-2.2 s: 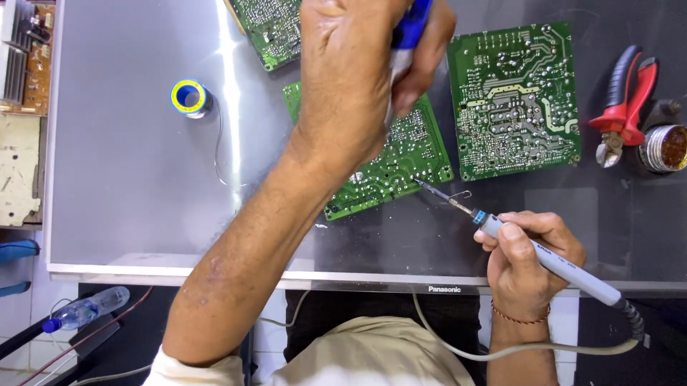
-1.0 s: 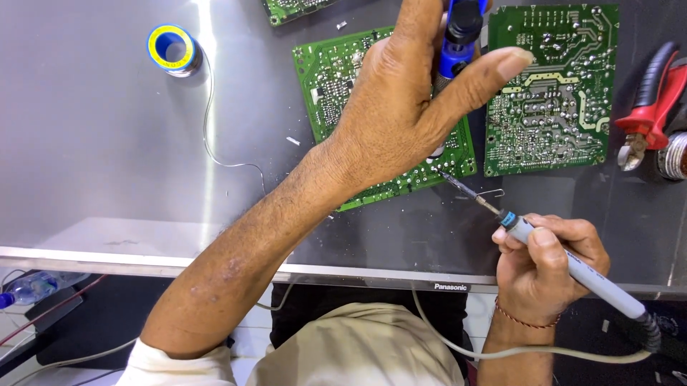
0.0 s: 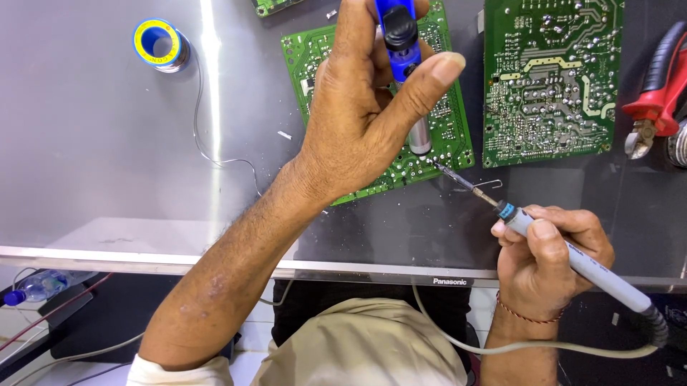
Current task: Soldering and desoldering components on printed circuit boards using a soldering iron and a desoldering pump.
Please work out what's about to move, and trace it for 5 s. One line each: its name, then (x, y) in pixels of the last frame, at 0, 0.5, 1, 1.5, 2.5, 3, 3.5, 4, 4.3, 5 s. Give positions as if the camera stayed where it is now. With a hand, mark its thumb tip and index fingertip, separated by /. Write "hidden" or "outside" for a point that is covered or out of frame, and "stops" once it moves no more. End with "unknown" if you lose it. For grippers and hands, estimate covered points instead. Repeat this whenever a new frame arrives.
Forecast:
blue and silver desoldering pump: (407, 71) (411, 77) (414, 83) (380, 62) (399, 79) (405, 78) (407, 82) stops
left hand: (451, 63)/(425, 17) (455, 73)/(428, 22) (461, 82)/(423, 52) (416, 45)/(394, 24) (445, 73)/(415, 41) (446, 77)/(418, 28) (451, 82)/(411, 31) (451, 83)/(414, 46) stops

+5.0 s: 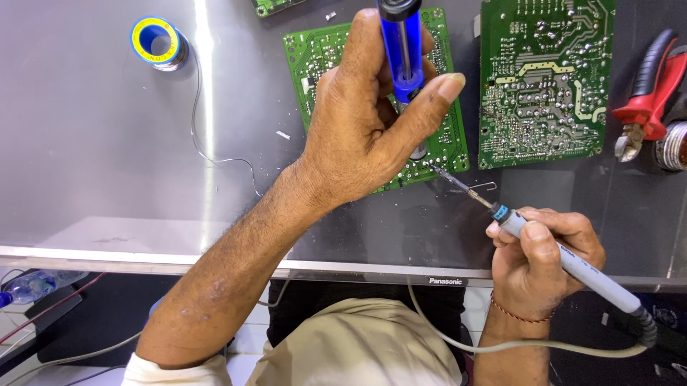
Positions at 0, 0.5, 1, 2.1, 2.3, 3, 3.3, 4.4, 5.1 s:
blue and silver desoldering pump: (408, 86) (408, 85) (408, 85) (407, 84) (409, 85) (363, 50) (346, 97) (422, 242) (397, 251)
left hand: (453, 86)/(416, 47) (452, 85)/(417, 45) (452, 84)/(418, 44) (450, 85)/(415, 29) (447, 95)/(403, 15) (355, 4)/(380, 40) outside/(368, 113) (410, 253)/(449, 216) (391, 263)/(420, 226)
right hand: (531, 229)/(533, 226) (530, 227)/(532, 224) (529, 228)/(530, 224) (530, 228)/(532, 226) (530, 227)/(532, 224) (531, 226)/(534, 223) (531, 224)/(533, 221) (529, 220)/(524, 214) (530, 223)/(524, 214)

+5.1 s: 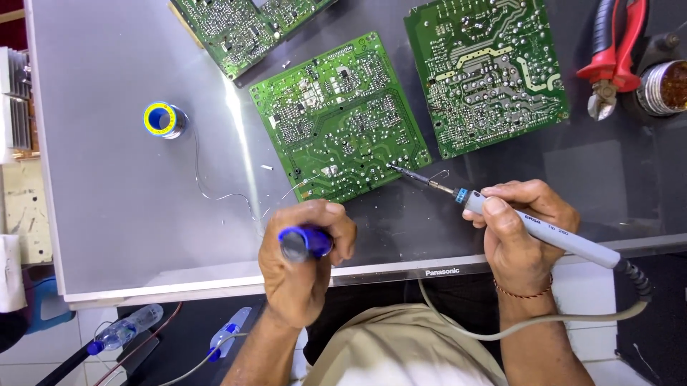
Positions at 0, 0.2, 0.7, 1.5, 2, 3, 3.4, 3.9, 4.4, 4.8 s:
blue and silver desoldering pump: (311, 241) (313, 271) (311, 275) (265, 249) (215, 72) (298, 94) (303, 99) stops
left hand: (301, 250)/(334, 219) (297, 263)/(343, 266) (291, 316)/(341, 265) (273, 256)/(302, 216) (194, 67)/(223, 27) (314, 72)/(305, 55) (323, 81)/(314, 65) (331, 81)/(320, 68) stops
right hand: (490, 202)/(487, 194) (493, 201)/(489, 193) (491, 202)/(487, 194) (490, 202)/(487, 194) (493, 202)/(490, 196) (494, 204)/(499, 201) stops

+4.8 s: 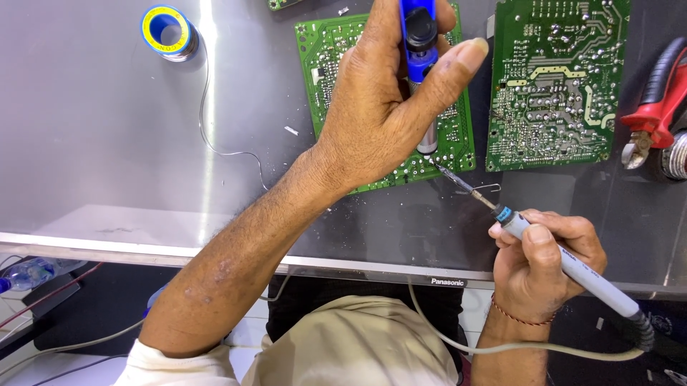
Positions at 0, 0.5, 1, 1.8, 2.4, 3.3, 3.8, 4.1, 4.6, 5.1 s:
left hand: (472, 53)/(448, 33) (475, 55)/(448, 37) (473, 58)/(448, 55) (474, 52)/(441, 51) (472, 55)/(439, 52) (475, 56)/(444, 50) (477, 57)/(449, 44) (479, 56)/(445, 51) stops

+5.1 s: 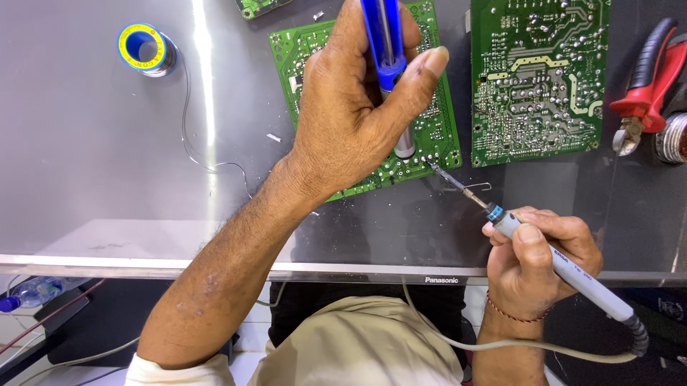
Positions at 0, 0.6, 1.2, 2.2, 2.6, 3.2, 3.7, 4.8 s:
blue and silver desoldering pump: (391, 73) (391, 73) (390, 71) (337, 69) (399, 101) (434, 88) (390, 45) (401, 68)
left hand: (437, 56)/(407, 57) (439, 57)/(409, 58) (437, 56)/(407, 57) outside/(351, 70) (413, 22)/(430, 48) (481, 64)/(474, 26) outside (450, 54)/(408, 21)

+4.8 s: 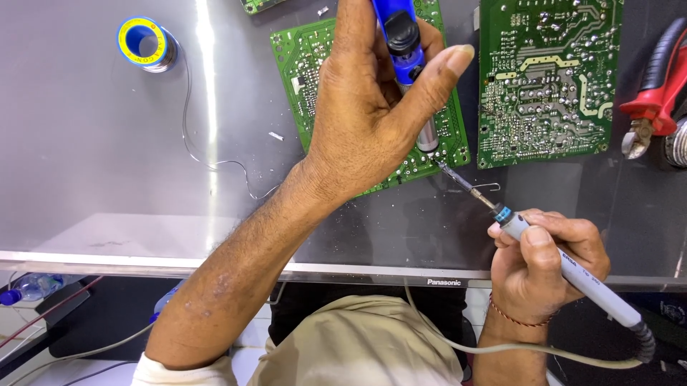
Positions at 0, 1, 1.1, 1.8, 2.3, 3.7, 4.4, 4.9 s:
blue and silver desoldering pump: (409, 69) (382, 53) (388, 59) (399, 65) (379, 46) (394, 104) (423, 300) (395, 214)
left hand: (462, 55)/(417, 20) (426, 22)/outside (434, 29)/(394, 13) (448, 43)/(412, 10) (407, 6)/outside (405, 9)/(424, 55) (444, 310)/(471, 256) (424, 240)/(431, 193)

